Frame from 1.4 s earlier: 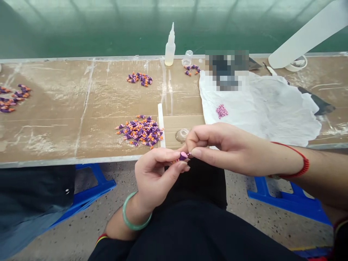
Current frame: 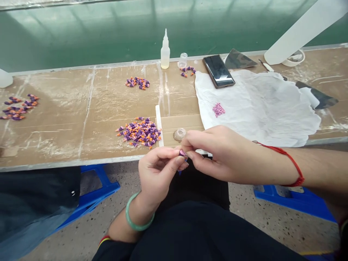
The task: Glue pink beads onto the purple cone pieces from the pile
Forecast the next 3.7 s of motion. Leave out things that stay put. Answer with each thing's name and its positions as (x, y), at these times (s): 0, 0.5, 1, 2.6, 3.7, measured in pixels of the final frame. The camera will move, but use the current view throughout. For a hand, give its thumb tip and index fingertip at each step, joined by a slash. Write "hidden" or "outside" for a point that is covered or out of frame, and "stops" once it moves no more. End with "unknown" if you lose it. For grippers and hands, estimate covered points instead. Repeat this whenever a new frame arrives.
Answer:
purple cone piece with orange end: (182, 154) (188, 161) (196, 155) (129, 83) hidden
left hand: (187, 157)/(180, 157) (183, 159)/(189, 162) (191, 155)/(197, 155) (129, 87)/(129, 88) (173, 152)/(170, 156)
right hand: (189, 152)/(191, 160) (202, 151)/(191, 157) (206, 147)/(205, 157) unknown

